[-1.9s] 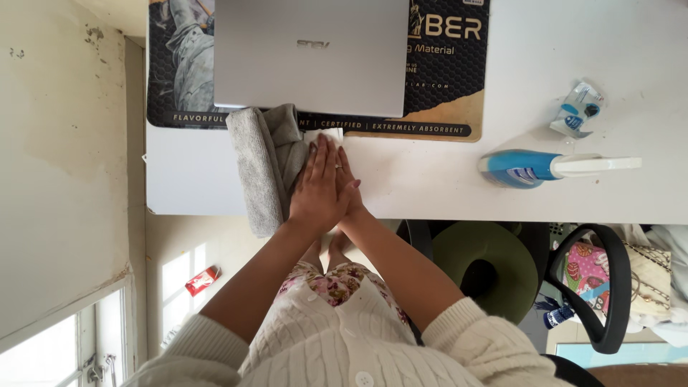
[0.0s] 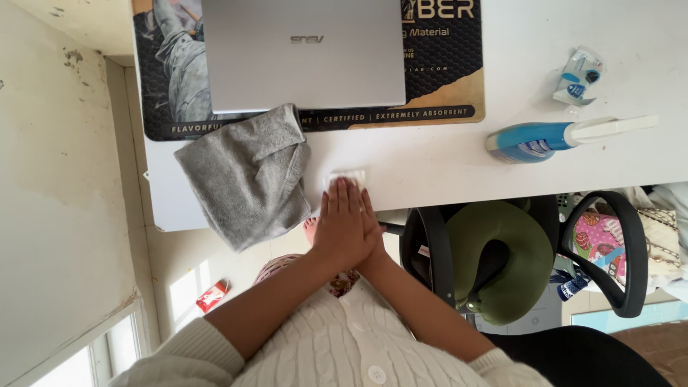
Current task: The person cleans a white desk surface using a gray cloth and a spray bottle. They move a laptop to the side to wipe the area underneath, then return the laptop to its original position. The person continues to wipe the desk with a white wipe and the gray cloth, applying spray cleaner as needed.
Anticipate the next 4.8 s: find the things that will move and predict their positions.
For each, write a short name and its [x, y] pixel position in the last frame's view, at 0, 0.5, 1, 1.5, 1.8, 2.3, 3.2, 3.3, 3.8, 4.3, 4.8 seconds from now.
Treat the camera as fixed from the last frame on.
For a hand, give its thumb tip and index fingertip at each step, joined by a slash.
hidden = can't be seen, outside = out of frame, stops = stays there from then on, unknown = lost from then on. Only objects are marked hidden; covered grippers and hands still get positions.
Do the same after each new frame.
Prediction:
white wipe: [347, 180] [365, 135] [371, 179] [381, 127] [388, 139] [386, 185] [392, 178] [396, 165] [383, 178] [389, 137] [391, 152]
left hand: [379, 224]/[348, 179] [398, 179]/[369, 135] [403, 229]/[375, 179] [411, 179]/[385, 131] [411, 190]/[390, 143] [422, 239]/[393, 185] [423, 228]/[396, 178] [419, 213]/[397, 163] [421, 229]/[391, 176] [427, 187]/[391, 143] [424, 200]/[393, 154]
right hand: [316, 221]/[328, 182] [378, 171]/[357, 152] [406, 225]/[375, 179] [416, 164]/[386, 119] [420, 178]/[393, 132] [416, 232]/[392, 184] [425, 224]/[397, 175] [427, 207]/[398, 159] [380, 222]/[374, 181] [363, 201]/[377, 152] [367, 206]/[378, 162]

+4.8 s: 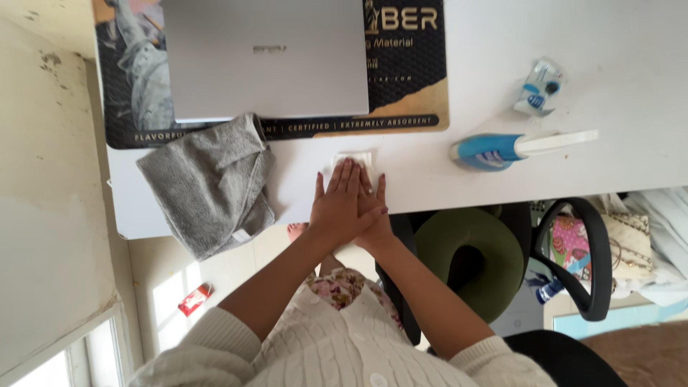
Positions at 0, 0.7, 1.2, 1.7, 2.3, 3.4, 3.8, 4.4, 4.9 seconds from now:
white wipe: [353, 161] [345, 160] [343, 172] [345, 163] [349, 163] [289, 166] [208, 174] [200, 178] [200, 178]
gray cloth: [210, 185] [210, 185] [210, 185] [210, 185] [211, 186] [311, 212] [311, 212] [309, 205] [320, 223]
left hand: [382, 210]/[354, 164] [338, 184]/[333, 159] [331, 199]/[324, 174] [341, 213]/[335, 182] [253, 210]/[234, 176] [275, 184]/[276, 174] [201, 192]/[196, 186] [288, 199]/[257, 185] [309, 234]/[308, 217]
right hand: [330, 215]/[340, 171] [348, 191]/[343, 164] [353, 197]/[355, 173] [345, 200]/[344, 174] [352, 191]/[348, 177] [309, 176]/[301, 171] [306, 207]/[304, 191] [307, 227]/[309, 194] [339, 223]/[364, 185]

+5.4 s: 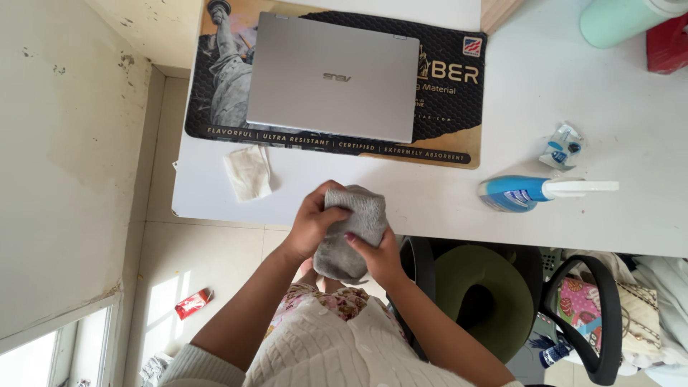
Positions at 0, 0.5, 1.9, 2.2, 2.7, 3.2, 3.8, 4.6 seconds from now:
gray cloth: [351, 230] [354, 224] [328, 228] [332, 237] [337, 268] [335, 283] [331, 233] [324, 200]
left hand: [344, 211]/[346, 199] [339, 208]/[337, 205] [290, 213]/[269, 192] [313, 230]/[307, 213] [330, 281]/[325, 263] [333, 301]/[316, 271] [327, 267]/[319, 239] [295, 204]/[274, 173]
right hand: [350, 240]/[358, 219] [367, 216]/[378, 202] [379, 220]/[376, 211] [366, 227]/[365, 219] [351, 274]/[362, 265] [349, 294]/[358, 281] [336, 262]/[349, 246] [311, 217]/[318, 193]

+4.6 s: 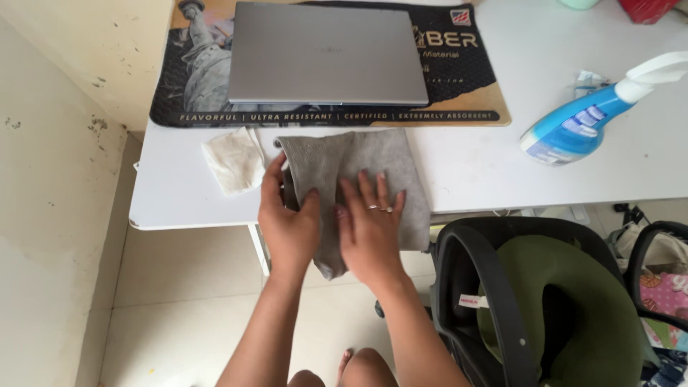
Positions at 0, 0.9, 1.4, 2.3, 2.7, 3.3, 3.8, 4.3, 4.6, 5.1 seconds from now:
gray cloth: [349, 188] [354, 194] [360, 198] [358, 192] [358, 192] [358, 192] [358, 192] [374, 200] [368, 211] [348, 173]
blue spray bottle with white trigger: [577, 126] [577, 126] [577, 126] [577, 126] [577, 126] [597, 136] [584, 159] [504, 223] [483, 244] [476, 290]
left hand: [315, 189]/[284, 152] [336, 215]/[295, 172] [334, 213]/[269, 170] [435, 150]/[416, 141] [508, 134]/[490, 126] [685, 116]/[646, 81] outside/[644, 92] [467, 268]/[470, 197] [425, 251]/[437, 215] [359, 178]/[351, 164]
right hand: [337, 208]/[342, 177] [386, 215]/[423, 177] [415, 218]/[432, 182] [462, 147]/[462, 142] [542, 134]/[545, 134] [614, 143]/[652, 136] [636, 115]/[661, 105] [528, 153]/[545, 132] [500, 176]/[510, 156] [484, 230]/[483, 204]

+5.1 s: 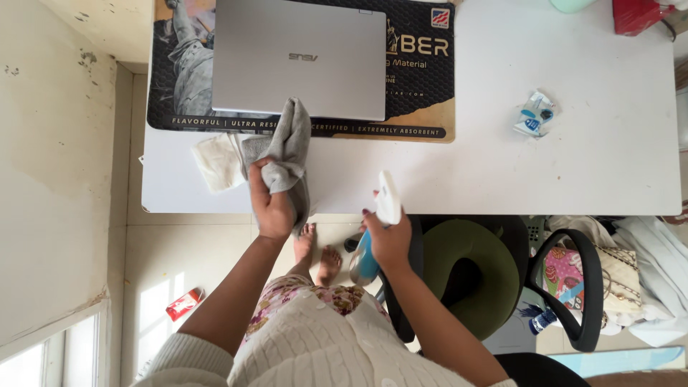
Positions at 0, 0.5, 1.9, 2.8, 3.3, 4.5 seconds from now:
gray cloth: [279, 163] [278, 177] [300, 182] [318, 182] stops
blue spray bottle with white trigger: [373, 245] [372, 259] [413, 256] [374, 207] [248, 160] [167, 167]
left hand: [280, 175]/[275, 163] [283, 186]/[281, 177] [322, 192]/[320, 183] [366, 224]/[358, 184] [261, 181]/[229, 161] [177, 170]/[130, 164]
right hand: [367, 213]/[375, 193] [362, 226]/[369, 212] [431, 223]/[439, 219] [352, 189]/[398, 160] [289, 189]/[309, 151] [235, 197]/[218, 175]

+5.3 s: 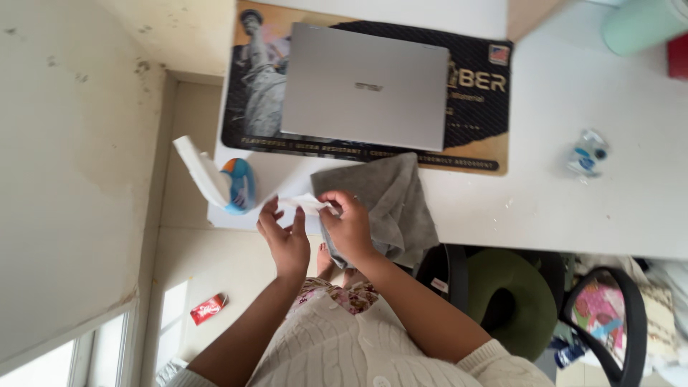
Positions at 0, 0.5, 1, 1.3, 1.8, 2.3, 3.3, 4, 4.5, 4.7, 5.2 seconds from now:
white wipe: [305, 204] [358, 208] [392, 234] [415, 264] [429, 322] [426, 379] [556, 336] [525, 343] [509, 347] [487, 348] [436, 350]
black office chair: [511, 339] [511, 339] [511, 339] [511, 339] [511, 339] [511, 339] [479, 336] [476, 334] [460, 338] [445, 340] [409, 349]
green neck pillow: [506, 284] [506, 284] [506, 284] [506, 284] [506, 284] [506, 284] [492, 268] [482, 264] [460, 274] [446, 276] [414, 279]
left hand: [301, 213]/[278, 200] [359, 206]/[353, 198] [412, 246]/[388, 227] [435, 291]/[418, 275] [449, 376]/[438, 368] outside [519, 362]/[478, 342] [497, 354]/[453, 336] [485, 380]/[439, 365] outside/[424, 371] [419, 383]/[376, 374]
right hand: [320, 209]/[321, 200] [369, 214]/[373, 207] [408, 250]/[402, 238] [438, 288]/[435, 274] [457, 367]/[449, 356] outside [581, 365]/[570, 356] [557, 370]/[558, 361] [545, 380]/[543, 370] [523, 384]/[521, 373] [468, 384]/[468, 375]

